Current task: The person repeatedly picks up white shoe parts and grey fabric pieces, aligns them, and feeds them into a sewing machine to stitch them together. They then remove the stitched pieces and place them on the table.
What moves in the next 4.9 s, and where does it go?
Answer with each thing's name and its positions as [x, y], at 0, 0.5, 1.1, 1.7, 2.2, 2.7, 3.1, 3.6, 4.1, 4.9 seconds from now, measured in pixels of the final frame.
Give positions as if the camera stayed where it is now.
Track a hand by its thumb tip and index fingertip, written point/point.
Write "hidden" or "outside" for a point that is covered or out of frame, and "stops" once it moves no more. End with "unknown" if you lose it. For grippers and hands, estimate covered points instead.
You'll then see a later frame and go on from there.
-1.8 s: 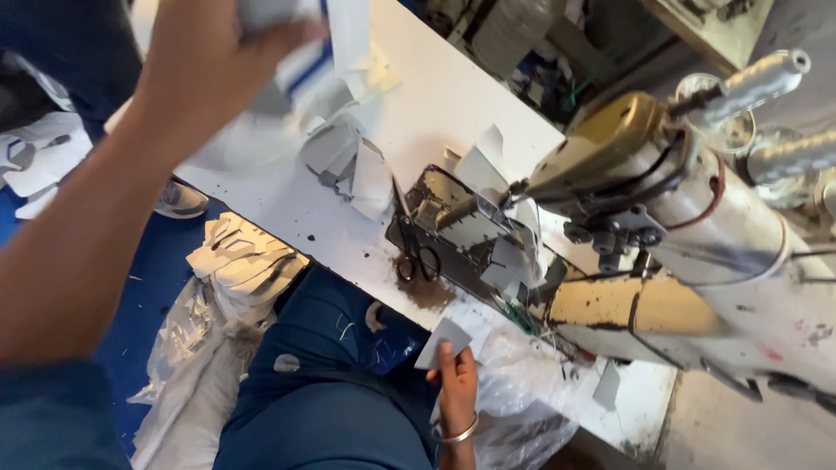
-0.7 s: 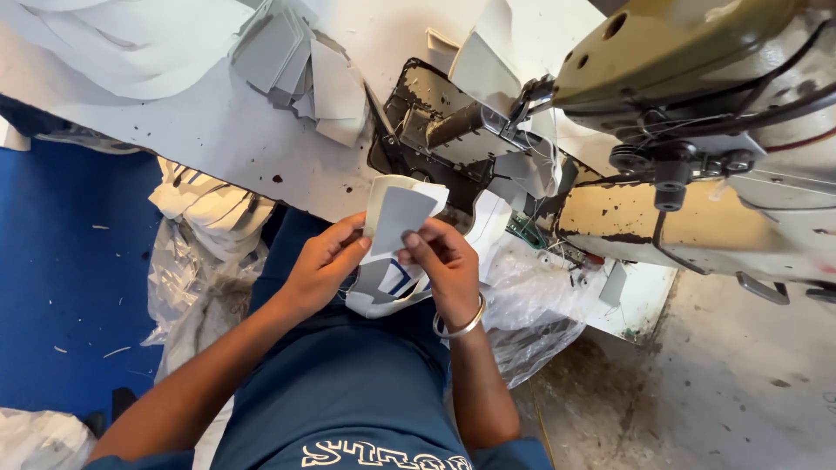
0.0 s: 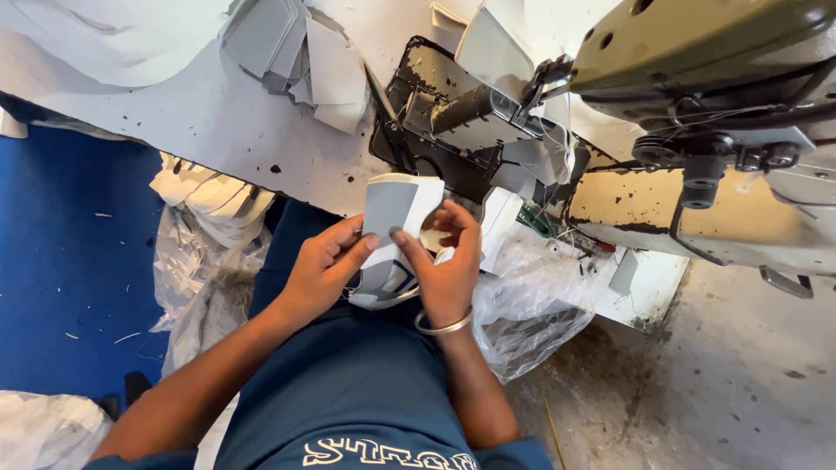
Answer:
black scissors: [392, 131] [392, 131] [392, 131] [392, 131] [392, 131] [392, 131] [392, 131] [392, 131] [398, 149] [405, 96]
white shoe upper: [502, 56] [502, 56] [502, 56] [502, 56] [502, 56] [502, 56] [502, 56] [502, 56] outside outside
white shoe upper: [408, 248] [416, 256] [477, 223] [482, 169] [488, 148] [510, 143] [529, 102] [516, 35] stops
grey fabric piece: [388, 211] [389, 233] [466, 186] [487, 99] [495, 86] [504, 81] [486, 65] hidden hidden hidden
left hand: [372, 242]/[380, 215] [391, 238]/[386, 195] [468, 202]/[488, 170] [493, 125]/[513, 100] [494, 117]/[510, 71] [520, 90]/[550, 57] [514, 104]/[522, 60] [529, 60]/outside outside outside
right hand: [404, 232]/[441, 206] [405, 272]/[416, 250] [466, 233]/[488, 199] [486, 164]/[505, 133] [486, 174]/[522, 142] [525, 142]/[544, 116] [555, 135]/[577, 110] [559, 140]/[584, 133] [390, 193]/[396, 195] [390, 134]/[401, 147]

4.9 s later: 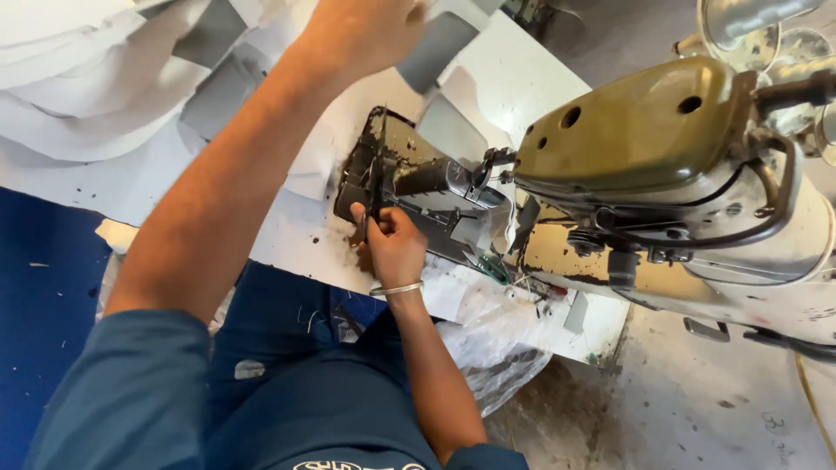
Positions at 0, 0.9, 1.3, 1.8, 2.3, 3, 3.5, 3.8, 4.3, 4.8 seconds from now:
white shoe upper: [438, 33] [104, 35] [104, 35] [104, 35] [104, 35] [104, 35] hidden hidden hidden hidden
white shoe upper: hidden hidden hidden [229, 102] [376, 312] [382, 320] [391, 321] [392, 325] [419, 335] [472, 272]
grey fabric piece: hidden [402, 281] [397, 309] [421, 293] [493, 295] [373, 274] [367, 279] [368, 286] [386, 302] [447, 232]
left hand: [412, 26]/[411, 19] [338, 265]/[348, 264] unknown
right hand: [360, 212]/[370, 222] [405, 272]/[398, 273] [401, 298]/[392, 298] [429, 299]/[422, 295] [492, 309]/[494, 303] [385, 297]/[387, 278] [375, 304]/[402, 284] [377, 319]/[386, 297] [392, 339]/[403, 313] [447, 274]/[464, 240]

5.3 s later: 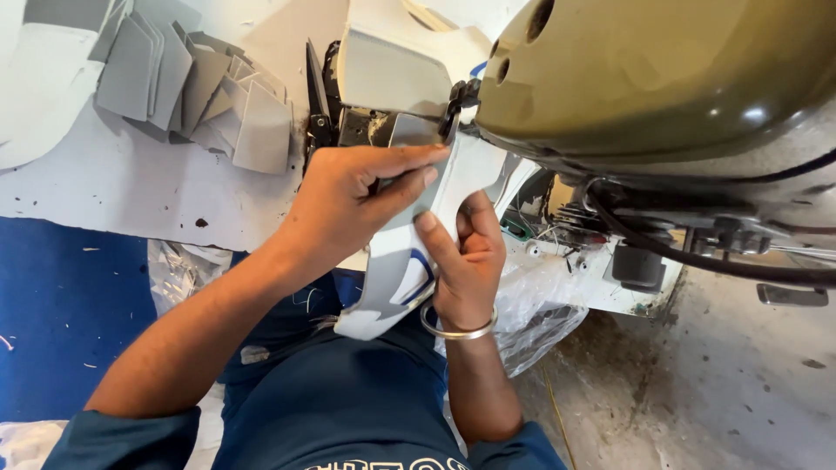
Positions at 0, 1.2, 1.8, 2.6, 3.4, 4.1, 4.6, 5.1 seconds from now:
black scissors: [317, 117] [317, 117] [317, 117] [333, 169] [341, 120] [329, 142] stops
white shoe upper: [411, 63] [411, 63] [411, 63] outside outside outside outside hidden
white shoe upper: [411, 228] [444, 181] [466, 115] [453, 63] stops
grey fabric piece: hidden hidden hidden [329, 27] outside outside outside hidden
grey fabric piece: [415, 150] [431, 108] [418, 85] hidden hidden hidden hidden hidden
grey fabric piece: hidden hidden hidden hidden hidden hidden [377, 293] [435, 278]
left hand: [424, 180]/[441, 144] [440, 127]/[470, 69] [447, 130]/[428, 55] outside outside [335, 256]/[351, 246] outside outside
right hand: [423, 217]/[447, 173] [467, 180]/[486, 145] [533, 148]/[559, 118] [334, 218]/[348, 224] [322, 165]/[343, 178] [379, 228]/[336, 241] [378, 290]/[371, 292] [439, 284]/[431, 287]

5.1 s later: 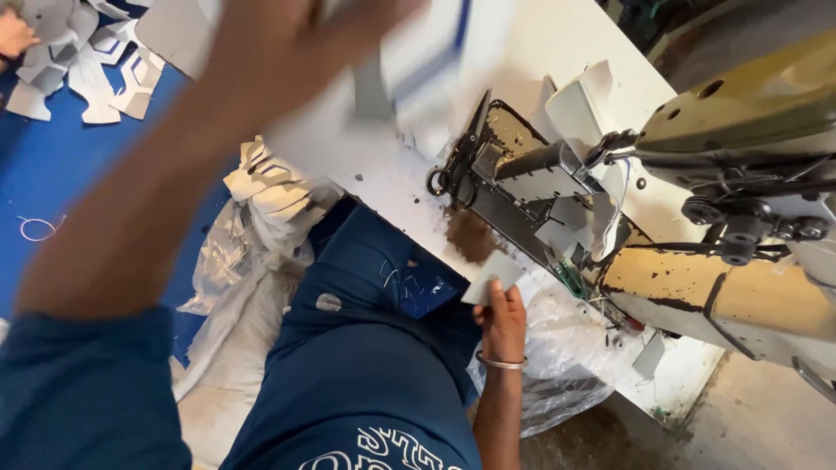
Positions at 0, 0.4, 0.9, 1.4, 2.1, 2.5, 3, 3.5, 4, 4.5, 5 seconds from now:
white shoe upper: [398, 72] [447, 247] [460, 250] [456, 249] [463, 259] [488, 272] [533, 215] [531, 201] [537, 194] [544, 193] [573, 169]
grey fabric piece: [492, 278] [550, 291] [472, 235] [454, 209] [446, 237] [471, 254] [543, 175] [545, 156] [545, 156] [553, 148] [546, 136]
left hand: [403, 25]/outside [410, 236]/[406, 215] [423, 229]/[435, 212] [433, 232]/[445, 220] [451, 235]/[450, 189] [477, 261]/[496, 241] [550, 185]/[571, 165] [553, 170]/[564, 156] [542, 173]/[561, 142] [561, 149]/[587, 132] [561, 169]/[569, 123]
right hand: [495, 283]/[486, 286] [549, 305]/[550, 303] [473, 256]/[477, 248] [455, 234]/[462, 220] [443, 276]/[463, 275] [464, 291]/[490, 266] [534, 216]/[563, 191] [532, 206]/[563, 198] [528, 220]/[560, 202] [555, 196]/[583, 181] [601, 185]/[613, 178]

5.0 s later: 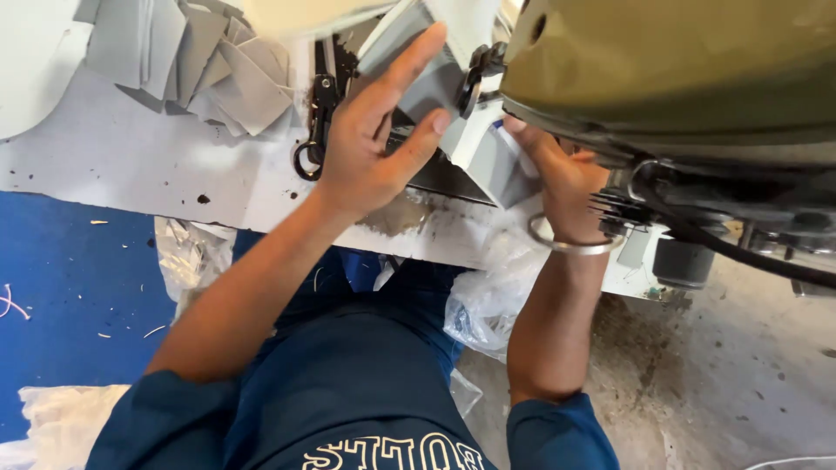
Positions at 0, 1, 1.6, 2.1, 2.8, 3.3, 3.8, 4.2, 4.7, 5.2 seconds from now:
black scissors: [321, 102] [331, 130] [371, 47] [337, 95] [337, 104] stops
white shoe upper: [320, 13] outside outside outside outside outside hidden hidden hidden hidden
white shoe upper: [470, 117] [451, 14] stops
white shoe upper: hidden hidden hidden hidden hidden hidden hidden [359, 260] [375, 254] [360, 270]
grey fabric piece: hidden [345, 23] outside outside outside outside outside outside hidden hidden
grey fabric piece: hidden hidden hidden hidden [242, 98] [378, 243] [416, 256] [537, 234] [411, 227] [337, 221]
left hand: [448, 127]/[435, 51] outside outside unknown
right hand: [523, 122]/[542, 99] [323, 168]/[356, 158] [312, 125]/[329, 127] [305, 135]/[334, 147] [326, 187]/[354, 154] [367, 255]/[371, 247] [412, 265]/[410, 260] [520, 251]/[519, 237] [424, 258]/[429, 240] [349, 250]/[355, 222]

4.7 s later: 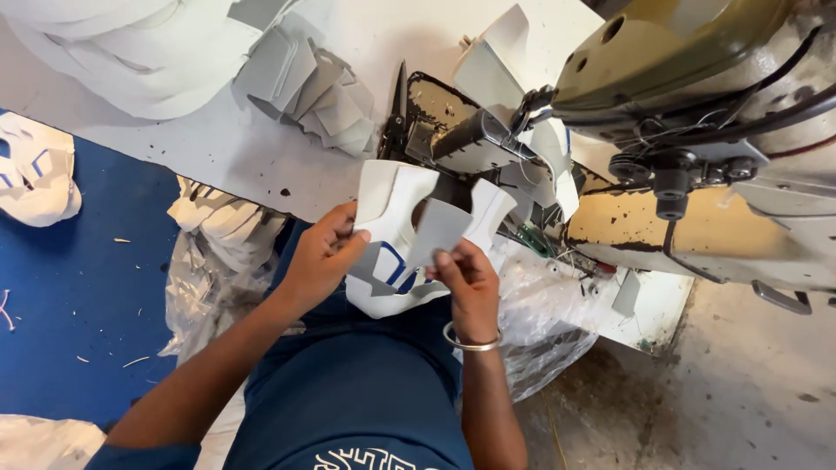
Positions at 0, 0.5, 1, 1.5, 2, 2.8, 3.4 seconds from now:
white shoe upper: [411, 245] [400, 254] [399, 256] [406, 260] [439, 266] [467, 186] [482, 166]
grey fabric piece: [439, 232] [389, 210] [382, 219] [387, 236] [431, 235] [481, 125] [489, 110]
left hand: [365, 236]/[372, 207] [359, 240]/[379, 219] [364, 244]/[380, 226] [375, 256]/[385, 236] [435, 250]/[450, 225] [488, 145]/[501, 123] [493, 128]/[505, 91]
right hand: [448, 258]/[452, 246] [397, 233]/[402, 213] [393, 244]/[421, 220] [399, 264]/[409, 247] [434, 277]/[460, 248] [481, 182]/[507, 159] [494, 180]/[520, 156]

